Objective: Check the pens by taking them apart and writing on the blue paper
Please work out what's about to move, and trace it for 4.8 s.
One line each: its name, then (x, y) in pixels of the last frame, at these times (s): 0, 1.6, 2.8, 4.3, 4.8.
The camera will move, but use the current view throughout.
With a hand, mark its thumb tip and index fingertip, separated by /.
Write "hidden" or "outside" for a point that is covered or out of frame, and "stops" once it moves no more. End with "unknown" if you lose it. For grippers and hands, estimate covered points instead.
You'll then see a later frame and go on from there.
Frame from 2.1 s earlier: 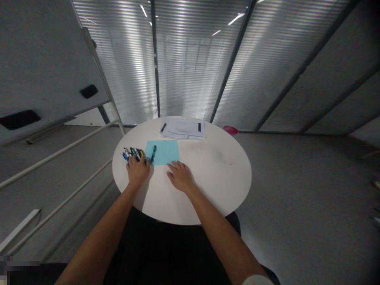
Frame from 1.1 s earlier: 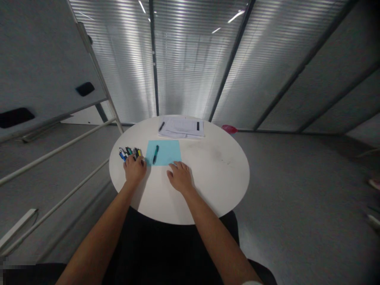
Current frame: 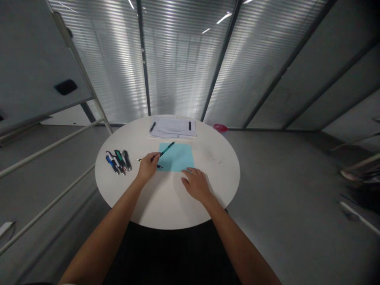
green pen with black grip: (166, 150) (153, 155) (154, 159) (177, 150) (178, 151)
yellow pen: (150, 163) (134, 158) (130, 155) (134, 159) (134, 159)
left hand: (159, 156)/(161, 154) (143, 150)/(146, 150) (143, 154)/(146, 153) (166, 147)/(163, 152) (166, 150)/(164, 151)
right hand: (184, 178)/(182, 172) (190, 176)/(187, 170) (190, 174)/(187, 169) (188, 149)/(186, 151) (190, 152)/(189, 151)

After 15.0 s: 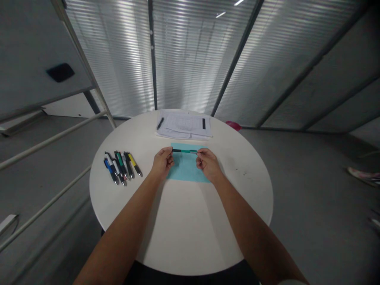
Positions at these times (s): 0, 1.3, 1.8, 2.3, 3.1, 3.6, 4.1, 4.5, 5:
green pen with black grip: (185, 151) (186, 152) (189, 151) (195, 150) (198, 153) (199, 155) (202, 155) stops
right hand: (198, 154)/(199, 153) (199, 152)/(194, 151) (200, 151)/(198, 151) (208, 148)/(205, 148) unknown

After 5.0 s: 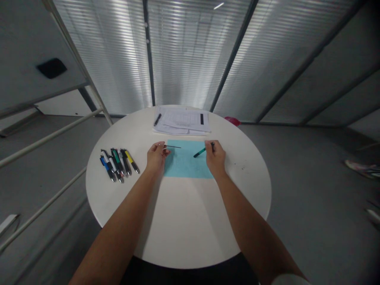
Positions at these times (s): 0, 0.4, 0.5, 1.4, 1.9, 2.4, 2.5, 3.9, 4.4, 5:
green pen with black grip: (202, 150) (206, 147) (206, 145) (195, 148) stops
thin ink refill: (172, 146) (173, 147) (173, 147) (177, 149) (179, 151) (179, 153) (179, 155) stops
left hand: (165, 142)/(164, 144) (165, 142)/(164, 144) (165, 142)/(164, 144) (170, 144)/(169, 146) (170, 145)/(170, 146) (169, 143)/(167, 145) (172, 145)/(170, 146) (180, 152)/(180, 156) (179, 151)/(179, 151) (178, 159)/(178, 157)
right hand: (207, 142)/(207, 147) (214, 141)/(213, 144) (216, 140)/(214, 143) (195, 152)/(194, 147) (188, 156)/(187, 156) (190, 157)/(189, 157) (189, 158)/(189, 159) (185, 157)/(183, 157) (186, 155)/(185, 156) (185, 159)/(185, 159)

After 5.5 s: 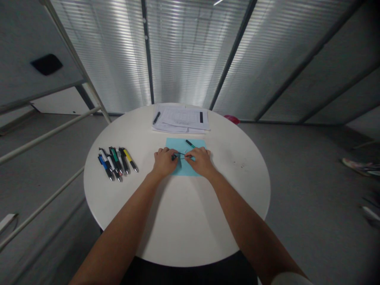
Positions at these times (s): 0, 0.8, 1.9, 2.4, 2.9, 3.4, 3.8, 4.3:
green pen with black grip: (194, 146) (194, 146) (194, 146) (196, 149) (195, 149) (197, 146) (201, 141) (196, 153)
left hand: (176, 158)/(178, 153) (177, 157)/(180, 154) (152, 147)/(157, 142) stops
right hand: (185, 158)/(185, 158) (188, 154)/(187, 155) (207, 149)/(204, 145) (198, 152)/(195, 147) (196, 153)/(193, 150) (200, 151)/(196, 146) (203, 147)/(200, 137) (196, 155)/(190, 149)

